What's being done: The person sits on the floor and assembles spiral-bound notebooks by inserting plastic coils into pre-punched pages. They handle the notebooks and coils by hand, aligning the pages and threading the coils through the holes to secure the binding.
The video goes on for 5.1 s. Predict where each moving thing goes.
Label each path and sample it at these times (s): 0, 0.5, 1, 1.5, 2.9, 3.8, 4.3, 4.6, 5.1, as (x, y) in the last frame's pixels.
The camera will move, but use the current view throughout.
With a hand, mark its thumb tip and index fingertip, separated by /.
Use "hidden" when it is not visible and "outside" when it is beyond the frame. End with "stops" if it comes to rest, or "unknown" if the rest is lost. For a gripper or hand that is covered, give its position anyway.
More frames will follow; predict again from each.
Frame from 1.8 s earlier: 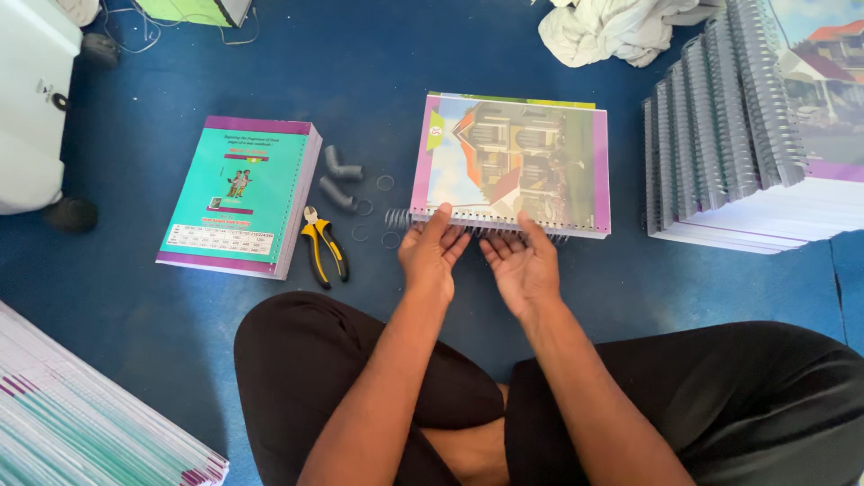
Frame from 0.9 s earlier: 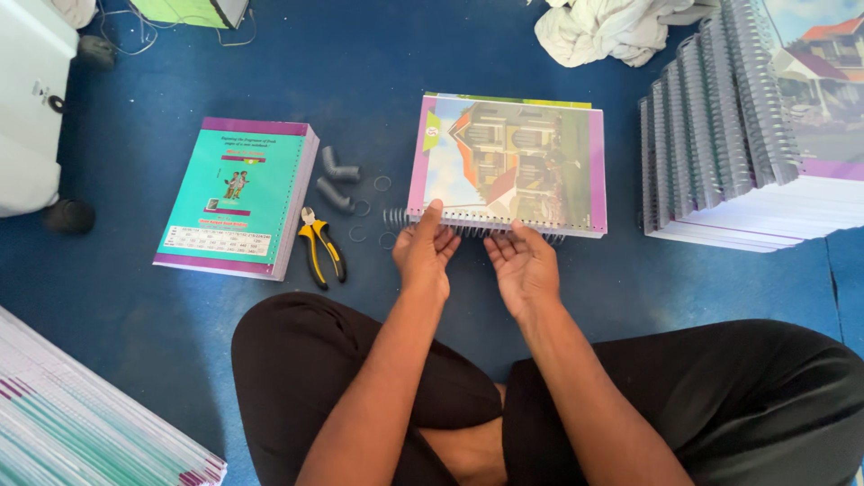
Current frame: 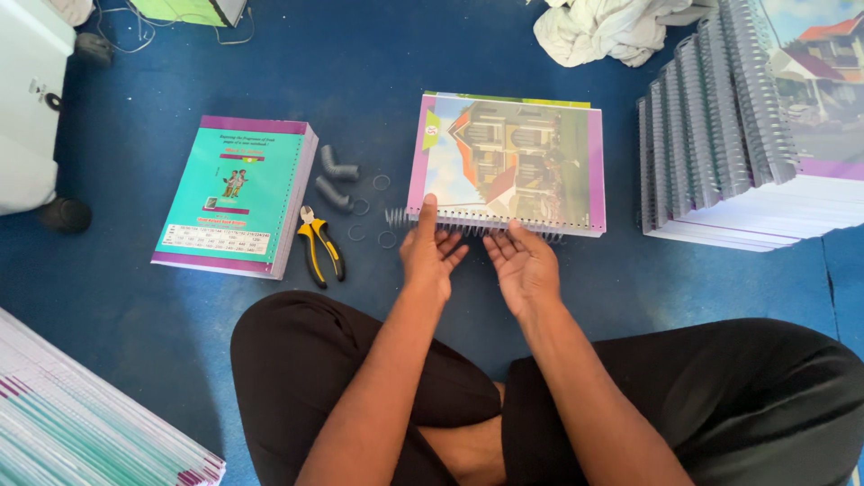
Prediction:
left hand: (432, 200)/(440, 220) (468, 219)/(462, 216) (427, 209)/(440, 207) (423, 198)/(436, 219) (431, 203)/(434, 214) (444, 203)/(446, 215) (441, 210)/(442, 209) (441, 212)/(441, 207) (439, 217)/(439, 208)
right hand: (515, 220)/(512, 217) (526, 211)/(508, 225) (522, 214)/(516, 225) (514, 227)/(516, 218) (529, 216)/(514, 223) (584, 223)/(555, 219) (582, 222)/(547, 225) (575, 218)/(546, 226) (580, 215)/(545, 225)

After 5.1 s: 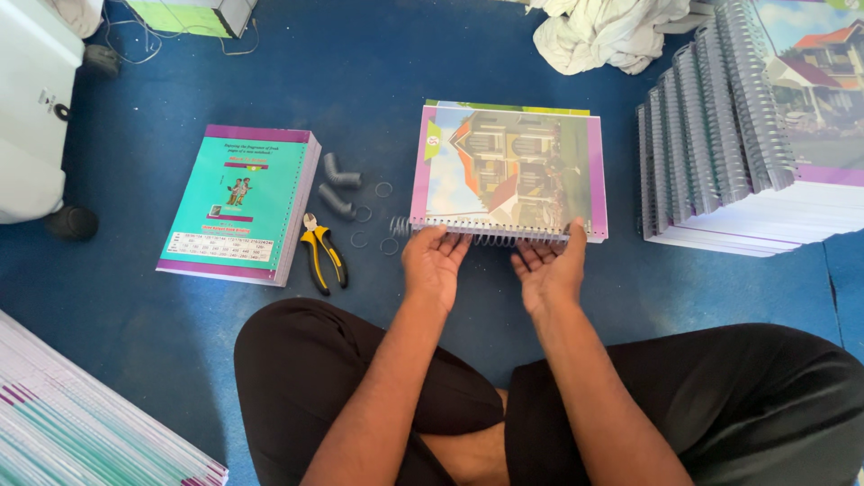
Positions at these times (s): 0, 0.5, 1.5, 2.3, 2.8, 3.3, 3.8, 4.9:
left hand: (440, 225)/(440, 216) (439, 213)/(443, 217) (440, 222)/(438, 218) (437, 219)/(441, 215) (439, 209)/(438, 227) (431, 222)/(432, 221) (420, 215)/(433, 215) (427, 223)/(433, 221)
right hand: (580, 222)/(545, 232) (560, 225)/(546, 233) (542, 218)/(532, 230) (522, 221)/(516, 234) (509, 233)/(513, 226) (525, 223)/(513, 229) (520, 220)/(515, 231) (528, 219)/(516, 229)

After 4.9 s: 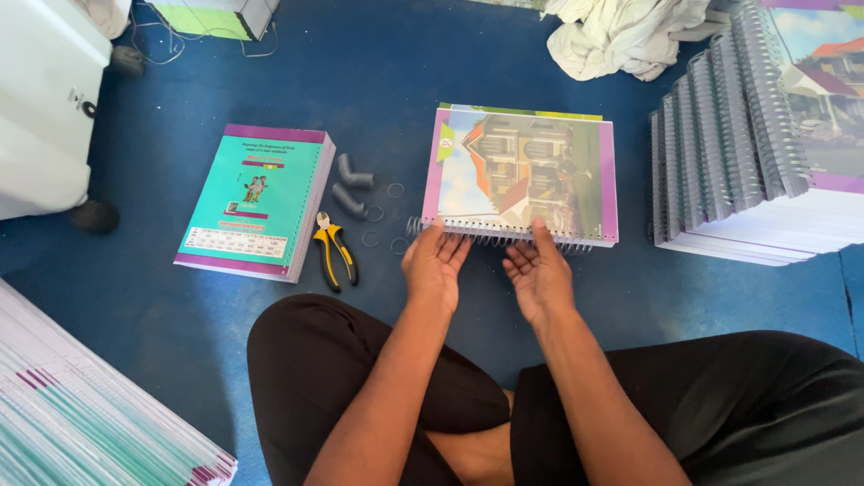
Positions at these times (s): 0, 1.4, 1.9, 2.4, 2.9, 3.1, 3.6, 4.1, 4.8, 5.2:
left hand: (437, 224)/(442, 223) (438, 223)/(442, 218) (433, 213)/(445, 224) (452, 217)/(449, 228) (481, 228)/(478, 227) (478, 223)/(476, 234) (472, 222)/(476, 226) (474, 224)/(480, 228) (452, 226)/(459, 219) (455, 219)/(451, 227)
right hand: (538, 223)/(526, 232) (519, 223)/(512, 239) (523, 232)/(521, 233) (540, 229)/(531, 232) (545, 226)/(532, 237) (587, 232)/(564, 234) (603, 235)/(575, 234) (601, 233)/(573, 234) (586, 232)/(569, 234) (554, 239)/(551, 227)

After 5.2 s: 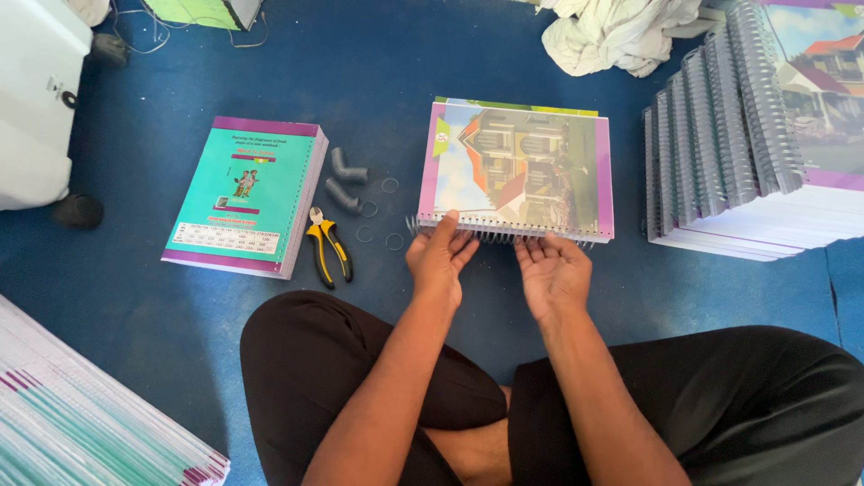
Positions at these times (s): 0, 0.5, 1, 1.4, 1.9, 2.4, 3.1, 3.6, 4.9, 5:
left hand: (453, 213)/(448, 222) (449, 221)/(448, 215) (445, 205)/(451, 225) (461, 219)/(458, 218) (455, 213)/(460, 213) (463, 209)/(465, 226) (455, 215)/(456, 211) (445, 210)/(451, 209) (450, 216)/(449, 226) (450, 209)/(447, 228)
right hand: (552, 234)/(548, 222) (554, 220)/(546, 231) (529, 229)/(526, 231) (544, 218)/(528, 227) (538, 216)/(531, 231) (594, 226)/(567, 225) (577, 224)/(556, 225) (539, 226)/(535, 226) (524, 228)/(519, 220) (517, 232)/(521, 223)

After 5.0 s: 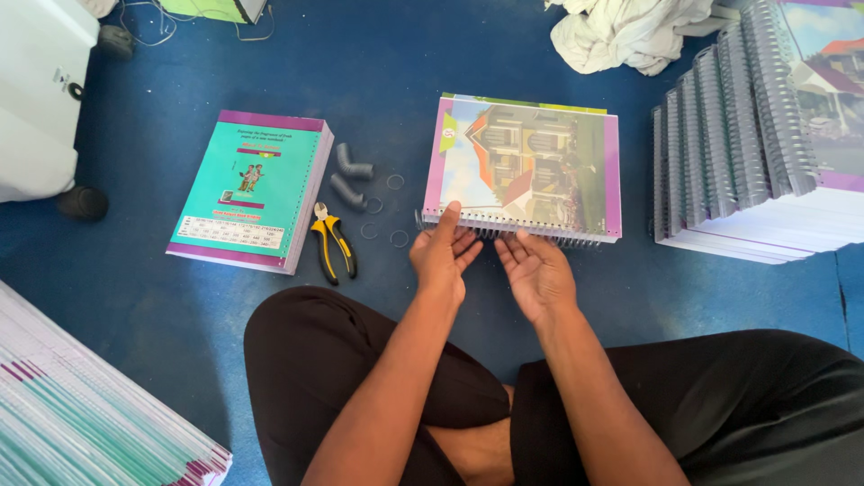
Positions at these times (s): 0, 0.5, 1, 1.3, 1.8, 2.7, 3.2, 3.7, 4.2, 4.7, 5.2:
left hand: (454, 206)/(450, 226) (451, 219)/(450, 211) (448, 203)/(457, 219) (459, 221)/(457, 212) (449, 204)/(461, 223) (454, 214)/(462, 211) (446, 203)/(447, 228) (481, 224)/(475, 218) (451, 211)/(456, 209) (448, 202)/(450, 222) (455, 206)/(459, 213)
right hand: (521, 231)/(525, 221) (535, 214)/(521, 236) (544, 223)/(540, 223) (552, 210)/(538, 232) (531, 229)/(527, 228) (547, 213)/(532, 233) (536, 229)/(527, 223) (545, 219)/(527, 228) (552, 212)/(531, 232) (608, 230)/(579, 223) (612, 234)/(588, 229)

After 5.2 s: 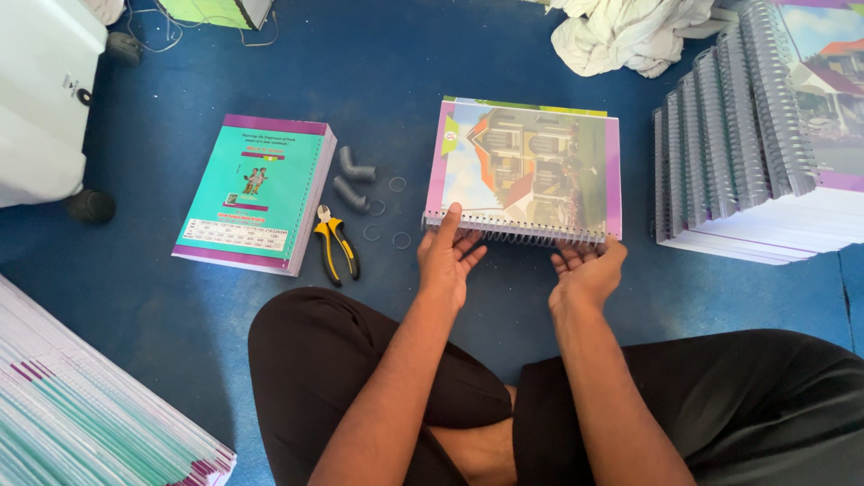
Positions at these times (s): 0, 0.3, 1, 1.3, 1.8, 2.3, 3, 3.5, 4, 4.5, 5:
left hand: (455, 208)/(460, 215) (464, 213)/(464, 218) (453, 214)/(453, 215) (451, 205)/(458, 216) (482, 220)/(480, 226) (458, 220)/(454, 210) (469, 220)/(463, 210) (481, 215)/(479, 229) (448, 218)/(448, 212) (441, 209)/(451, 213) (449, 207)/(453, 230)
right hand: (612, 235)/(589, 231) (614, 232)/(588, 231) (578, 232)/(561, 228) (549, 232)/(551, 230) (539, 229)/(533, 223) (538, 216)/(528, 236) (524, 226)/(528, 233) (537, 229)/(542, 228) (555, 225)/(544, 226) (556, 218)/(549, 232) (610, 230)/(583, 226)

